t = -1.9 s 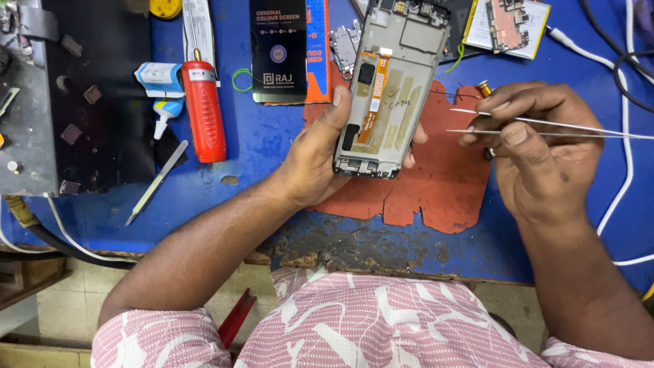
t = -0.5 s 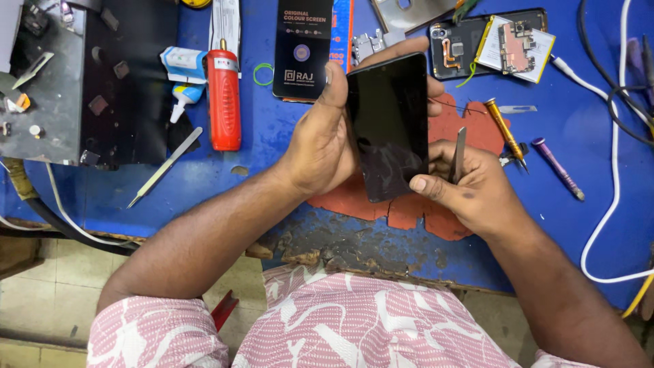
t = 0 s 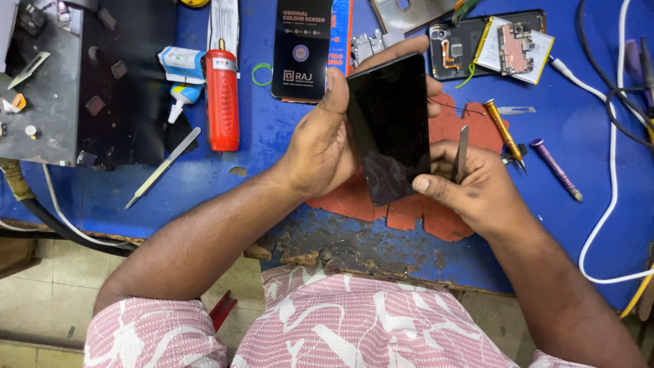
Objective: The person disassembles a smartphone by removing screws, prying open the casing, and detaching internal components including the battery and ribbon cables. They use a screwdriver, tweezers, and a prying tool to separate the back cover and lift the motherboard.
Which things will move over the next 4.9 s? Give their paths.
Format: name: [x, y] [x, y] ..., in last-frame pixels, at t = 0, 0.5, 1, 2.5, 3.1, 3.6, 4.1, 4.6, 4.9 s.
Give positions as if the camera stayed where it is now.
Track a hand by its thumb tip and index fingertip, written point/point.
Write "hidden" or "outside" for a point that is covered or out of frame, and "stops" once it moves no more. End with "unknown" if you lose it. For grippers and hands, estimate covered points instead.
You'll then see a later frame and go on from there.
smartphone screen and frame assembly: [390, 128] [461, 147] [445, 168] [438, 154] [445, 167] [403, 138] [386, 115] [400, 132] [401, 135]
metal tweezers: [460, 158] [619, 160] outside [563, 225] [578, 221] [563, 162] [573, 125] [573, 117] [573, 112]
left hand: [325, 73]/[414, 54] [407, 133]/[447, 110] [414, 169]/[445, 158] [413, 164]/[448, 132] [423, 176]/[459, 148] [367, 109]/[422, 124] [347, 86]/[410, 95] [372, 100]/[423, 117] [373, 104]/[425, 118]
right hand: [421, 183]/[417, 167] [499, 150]/[510, 133] [470, 167]/[498, 139] [472, 159]/[474, 142] [490, 161]/[490, 161] [491, 146]/[487, 135] [545, 141]/[562, 124] [530, 121]/[535, 111] [522, 132]/[534, 120]

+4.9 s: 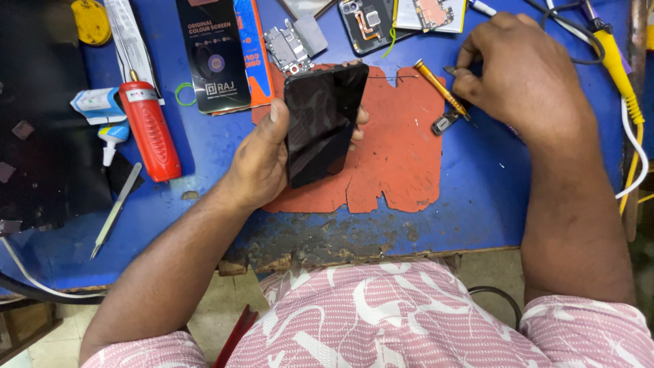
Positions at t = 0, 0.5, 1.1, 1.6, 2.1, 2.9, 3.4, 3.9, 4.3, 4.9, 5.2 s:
smartphone screen and frame assembly: [322, 123] [324, 140] [326, 145] [329, 144] [331, 144] [328, 147] [327, 147] [331, 150] [341, 157] [344, 165] [335, 161]
small scalpel blade: [452, 71] [415, 82] [328, 108] [327, 107] [328, 104] [327, 105] [328, 106] [329, 114] [351, 145] [359, 174] [339, 173]
left hand: [272, 100]/[349, 96] [273, 97]/[356, 103] [283, 112]/[361, 134] [287, 109]/[352, 142] [286, 110]/[348, 140] [286, 116]/[360, 131] [286, 131]/[352, 99] [289, 146]/[354, 99] [299, 157]/[362, 113] [297, 162]/[364, 118] [291, 155]/[364, 111]
right hand: [466, 83]/[474, 68] [456, 68]/[456, 59] [385, 108]/[393, 106] [385, 108]/[388, 102] [385, 107]/[389, 103] [389, 113]/[383, 103] [387, 111]/[380, 102] [383, 115]/[381, 110] [409, 138]/[398, 124] [412, 141]/[401, 126] [404, 136]/[397, 127]

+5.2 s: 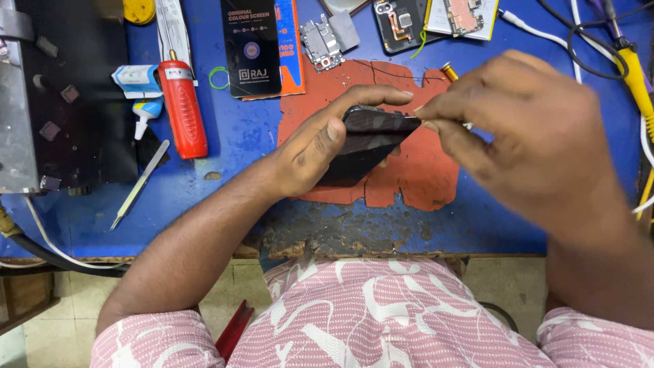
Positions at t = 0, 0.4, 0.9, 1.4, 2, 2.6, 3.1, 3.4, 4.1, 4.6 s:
smartphone screen and frame assembly: [368, 143] [365, 143] [374, 148] [376, 154] [370, 140] [375, 141] [378, 134] [399, 142] [400, 148] [387, 147]
small scalpel blade: [415, 118] [400, 113] [413, 125] [412, 135] [406, 112] [412, 115] [416, 120] [410, 130] [406, 135] [425, 137]
left hand: [330, 129]/[397, 99] [333, 128]/[394, 91] [342, 135]/[400, 95] [343, 139]/[402, 103] [331, 126]/[394, 85] [342, 130]/[396, 90] [401, 165]/[380, 66] [413, 169]/[389, 125] [403, 158]/[395, 129] [399, 147]/[380, 122]
right hand: [439, 124]/[434, 112] [428, 120]/[418, 108] [432, 126]/[428, 111] [434, 135]/[418, 125] [422, 115]/[423, 106] [434, 116]/[430, 105] [440, 122]/[426, 115] [436, 131]/[424, 127] [423, 135]/[412, 135] [440, 135]/[445, 126]

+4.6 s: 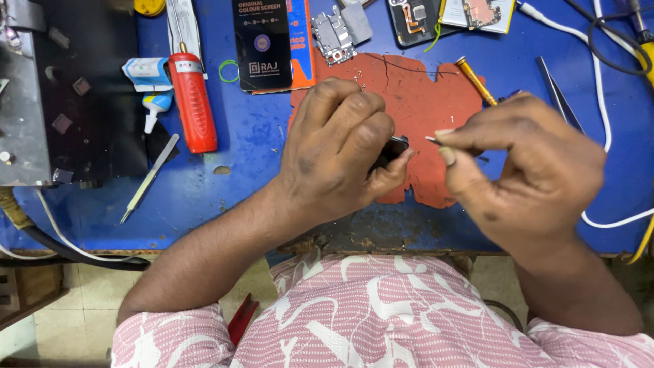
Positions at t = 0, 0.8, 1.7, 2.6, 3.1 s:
smartphone screen and frame assembly: [393, 149] [402, 149] [408, 163] [406, 173] [390, 169]
small scalpel blade: [433, 140] [414, 145] [413, 161] [420, 173] [459, 152]
left hand: [406, 149]/[387, 125] [396, 149]/[393, 126] [393, 160]/[398, 144] [402, 168]/[400, 155] [408, 161]/[387, 149]
right hand: [449, 138]/[455, 129] [428, 150]/[432, 151] [439, 176]/[436, 153] [444, 181]/[438, 171] [474, 152]/[478, 139]

